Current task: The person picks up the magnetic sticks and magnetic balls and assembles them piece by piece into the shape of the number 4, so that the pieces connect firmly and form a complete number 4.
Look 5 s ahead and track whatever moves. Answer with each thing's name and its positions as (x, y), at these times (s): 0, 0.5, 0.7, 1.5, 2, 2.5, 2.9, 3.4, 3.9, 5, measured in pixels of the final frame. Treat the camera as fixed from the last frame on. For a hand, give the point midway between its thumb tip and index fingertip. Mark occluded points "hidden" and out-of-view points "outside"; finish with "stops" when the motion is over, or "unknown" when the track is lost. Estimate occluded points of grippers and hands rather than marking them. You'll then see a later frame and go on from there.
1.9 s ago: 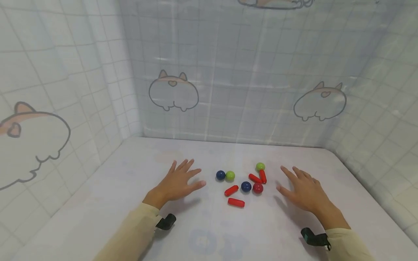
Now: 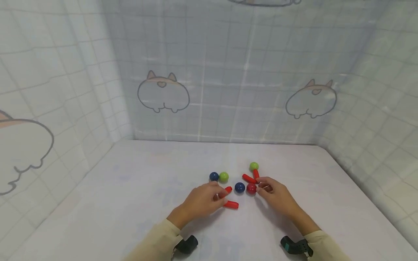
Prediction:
left hand: (221, 202) (222, 204) (223, 206) (224, 210) (223, 209) (222, 210) (222, 212) (221, 210) (222, 208) (225, 204)
right hand: (252, 187) (248, 188) (247, 188) (247, 191) (249, 194) (249, 195) (249, 197) (249, 197) (250, 189) (247, 188)

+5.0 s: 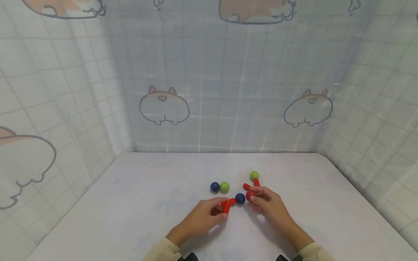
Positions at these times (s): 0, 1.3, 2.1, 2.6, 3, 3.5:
red magnetic ball: (251, 196) (240, 196) (234, 197) (229, 194) stops
left hand: (224, 211) (226, 211) (227, 211) (222, 201) stops
right hand: (246, 194) (236, 195) (231, 197) (226, 195) (227, 195) (230, 196)

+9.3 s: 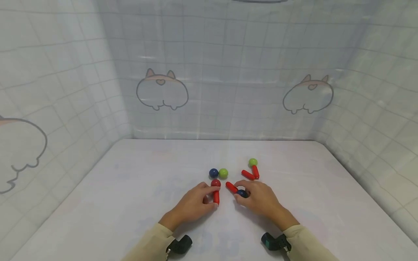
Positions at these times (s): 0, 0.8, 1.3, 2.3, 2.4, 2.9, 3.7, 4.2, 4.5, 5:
red magnetic ball: (216, 183) (215, 182) (215, 180) (218, 177) (217, 177) (218, 178) (218, 177) stops
blue magnetic ball: (242, 194) (241, 193) (234, 190) (225, 195) (224, 196) (222, 198) stops
red magnetic stick: (216, 196) (216, 195) (216, 192) (218, 189) (217, 189) (219, 189) (220, 187) stops
red magnetic stick: (232, 188) (230, 184) (229, 178) stops
left hand: (214, 199) (213, 197) (213, 193) (214, 191) (213, 191) (214, 192) (216, 191) (217, 195) (218, 198) (217, 199)
right hand: (229, 195) (228, 193) (225, 191) (218, 198) (217, 199) (216, 201) (215, 200) (214, 199) (215, 198) (220, 195)

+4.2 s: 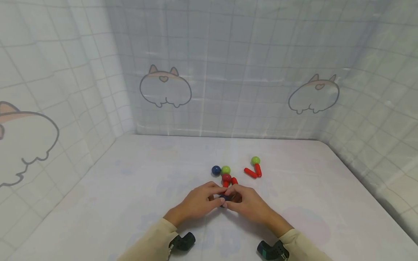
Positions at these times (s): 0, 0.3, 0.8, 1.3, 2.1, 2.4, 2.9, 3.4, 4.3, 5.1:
red magnetic stick: (235, 182) (235, 182) (235, 182) (235, 182) (235, 182) (233, 186) (234, 186) (238, 188) (243, 192) (240, 198)
right hand: (218, 202) (219, 201) (223, 198) (235, 188) (233, 183) (229, 184) (228, 187) (233, 192) (238, 195) (234, 200)

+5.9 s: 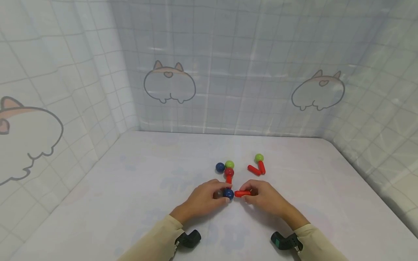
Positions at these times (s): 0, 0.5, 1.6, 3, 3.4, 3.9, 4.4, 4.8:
right hand: (235, 197) (235, 197) (237, 198) (260, 171) (265, 162) (260, 158) (256, 156) (254, 158)

